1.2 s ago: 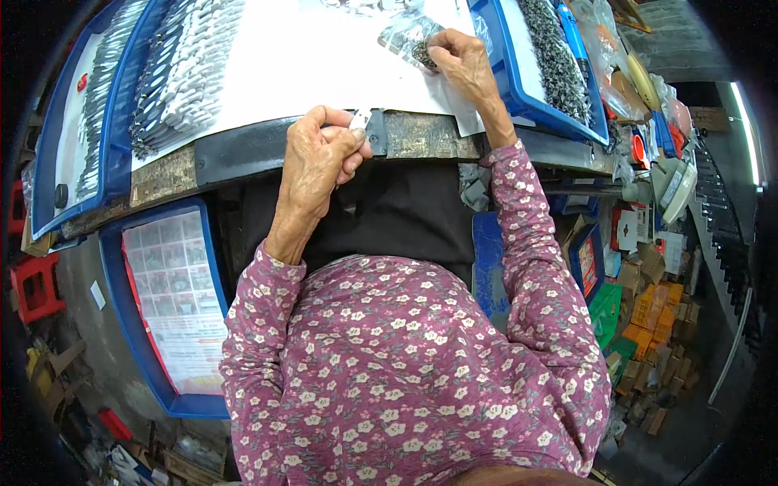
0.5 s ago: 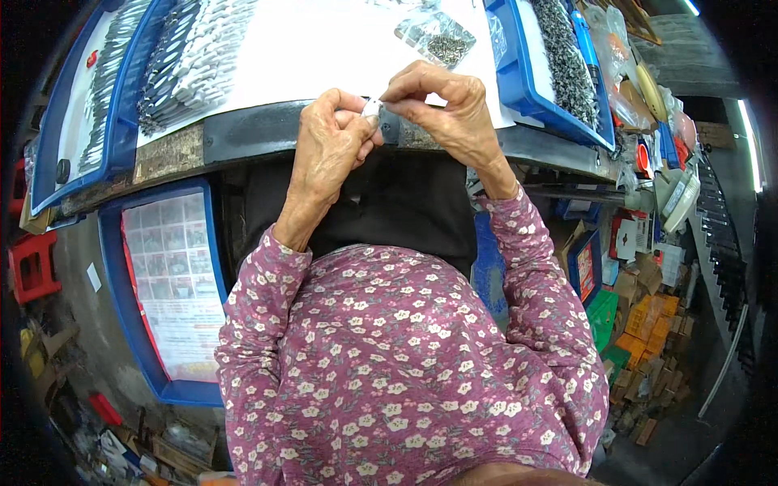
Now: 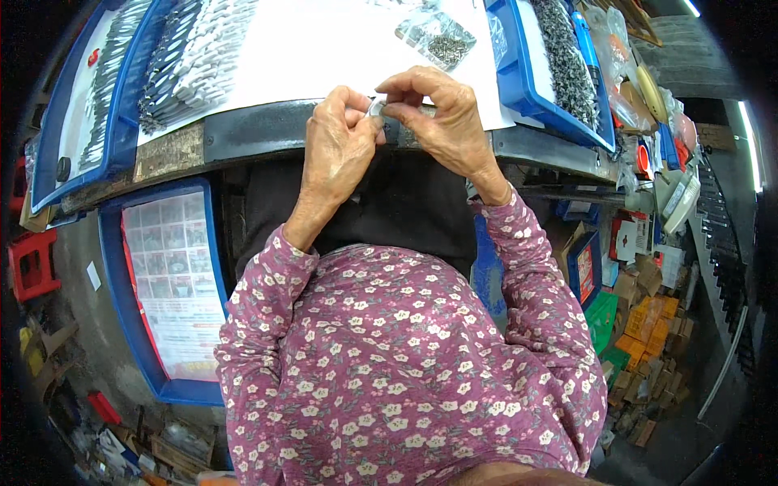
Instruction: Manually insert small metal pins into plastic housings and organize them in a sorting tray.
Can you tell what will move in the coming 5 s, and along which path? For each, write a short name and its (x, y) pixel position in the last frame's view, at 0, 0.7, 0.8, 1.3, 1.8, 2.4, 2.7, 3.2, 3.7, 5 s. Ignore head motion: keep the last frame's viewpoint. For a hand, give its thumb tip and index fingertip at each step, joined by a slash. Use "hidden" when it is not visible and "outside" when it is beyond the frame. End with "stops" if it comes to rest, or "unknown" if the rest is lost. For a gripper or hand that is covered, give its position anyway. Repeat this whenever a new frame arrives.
white plastic housing with metal stem: (374, 108) (381, 112) (385, 111) (384, 114) (384, 121) (390, 118) (393, 119) (382, 119) (376, 110) (350, 86)
left hand: (375, 118)/(370, 119) (377, 124)/(372, 112) (379, 125)/(375, 112) (383, 125)/(379, 120) (384, 130)/(380, 127) (392, 119)/(382, 127) (392, 117)/(382, 132) (382, 121)/(374, 126) (372, 115)/(363, 109) (394, 102)/(401, 88)
right hand: (390, 107)/(383, 90) (395, 111)/(391, 89) (396, 113)/(393, 88) (396, 114)/(398, 88) (396, 106)/(384, 103) (399, 106)/(387, 109) (406, 106)/(390, 112) (397, 104)/(382, 109) (389, 110)/(380, 107) (422, 89)/(416, 99)

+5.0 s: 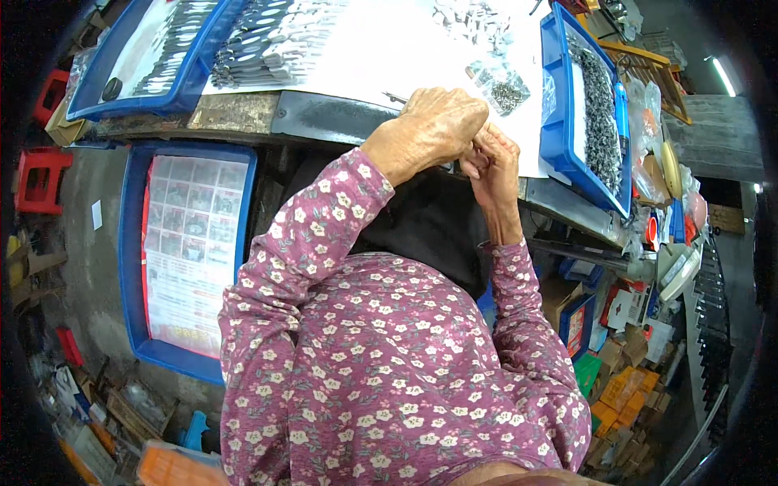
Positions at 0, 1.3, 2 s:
white plastic housing with metal stem: (419, 107) (434, 94) outside
left hand: (455, 133)/(464, 121) (421, 103)/(434, 79) (384, 109)/(398, 86)
right hand: (481, 127)/(474, 135) (440, 107)/(441, 99) outside

